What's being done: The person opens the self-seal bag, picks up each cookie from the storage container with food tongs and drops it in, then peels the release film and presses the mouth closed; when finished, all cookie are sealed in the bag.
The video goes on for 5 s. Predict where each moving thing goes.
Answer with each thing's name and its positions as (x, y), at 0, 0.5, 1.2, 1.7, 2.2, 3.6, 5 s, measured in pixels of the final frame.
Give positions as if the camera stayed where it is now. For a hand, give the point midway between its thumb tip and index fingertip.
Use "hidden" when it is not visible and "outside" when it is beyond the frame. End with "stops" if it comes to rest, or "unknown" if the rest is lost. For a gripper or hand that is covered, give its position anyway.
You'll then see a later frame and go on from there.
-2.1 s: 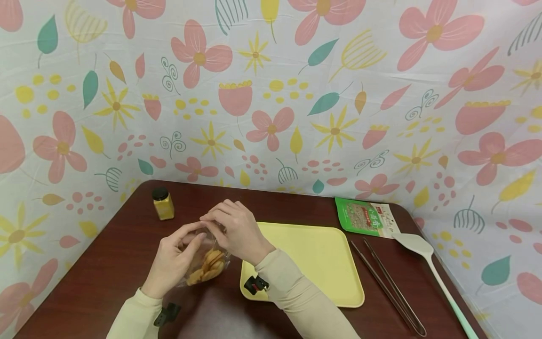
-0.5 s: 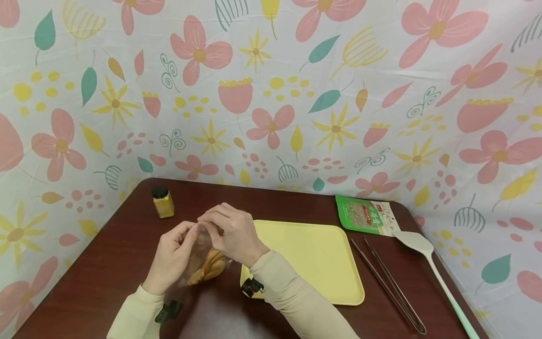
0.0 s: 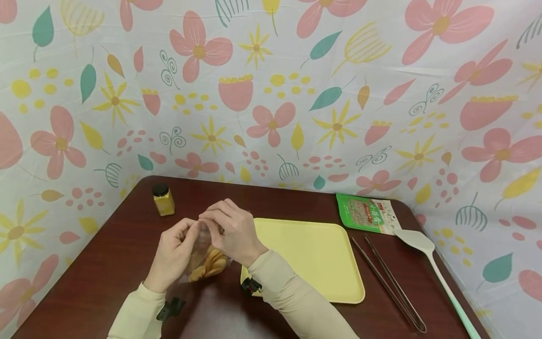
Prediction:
thin release film strip: hidden (205, 219) (222, 217) (233, 209) (245, 205) (266, 201) (268, 227)
left hand: (211, 228) (210, 225) (203, 223) (200, 223) unknown
right hand: (211, 217) (217, 212) (246, 195) (267, 186) (283, 183) (309, 180) (274, 205)

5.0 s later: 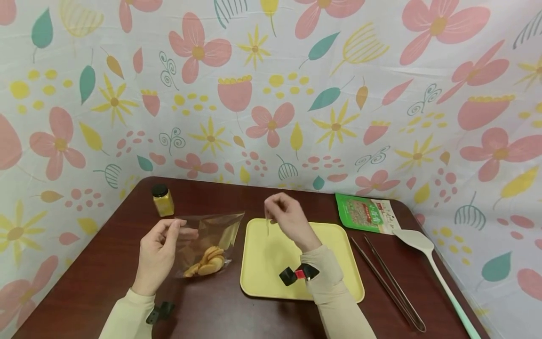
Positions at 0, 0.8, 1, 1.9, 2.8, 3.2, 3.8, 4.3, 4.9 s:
thin release film strip: (268, 227) (258, 272) (255, 288) stops
right hand: (274, 205) (244, 258) (250, 236) (233, 223) (233, 222) (239, 219) stops

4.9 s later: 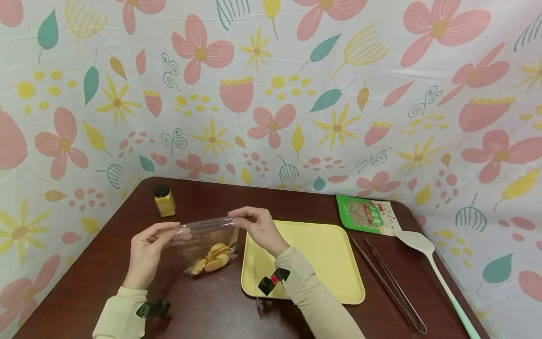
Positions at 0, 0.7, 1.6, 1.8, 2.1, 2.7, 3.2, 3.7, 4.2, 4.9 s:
clear plastic bag of cookies: (210, 246) (210, 246) (210, 245) (210, 246) (210, 245) (211, 247) (211, 246) (212, 247) (210, 239) (209, 231)
left hand: (187, 227) (185, 226) (190, 228) (191, 228) (191, 229) (190, 226) (193, 229) (190, 229) (187, 227) (205, 247)
right hand: (240, 217) (243, 220) (244, 219) (244, 218) (239, 222) (238, 221) (240, 223) (239, 229) (232, 221) (239, 208)

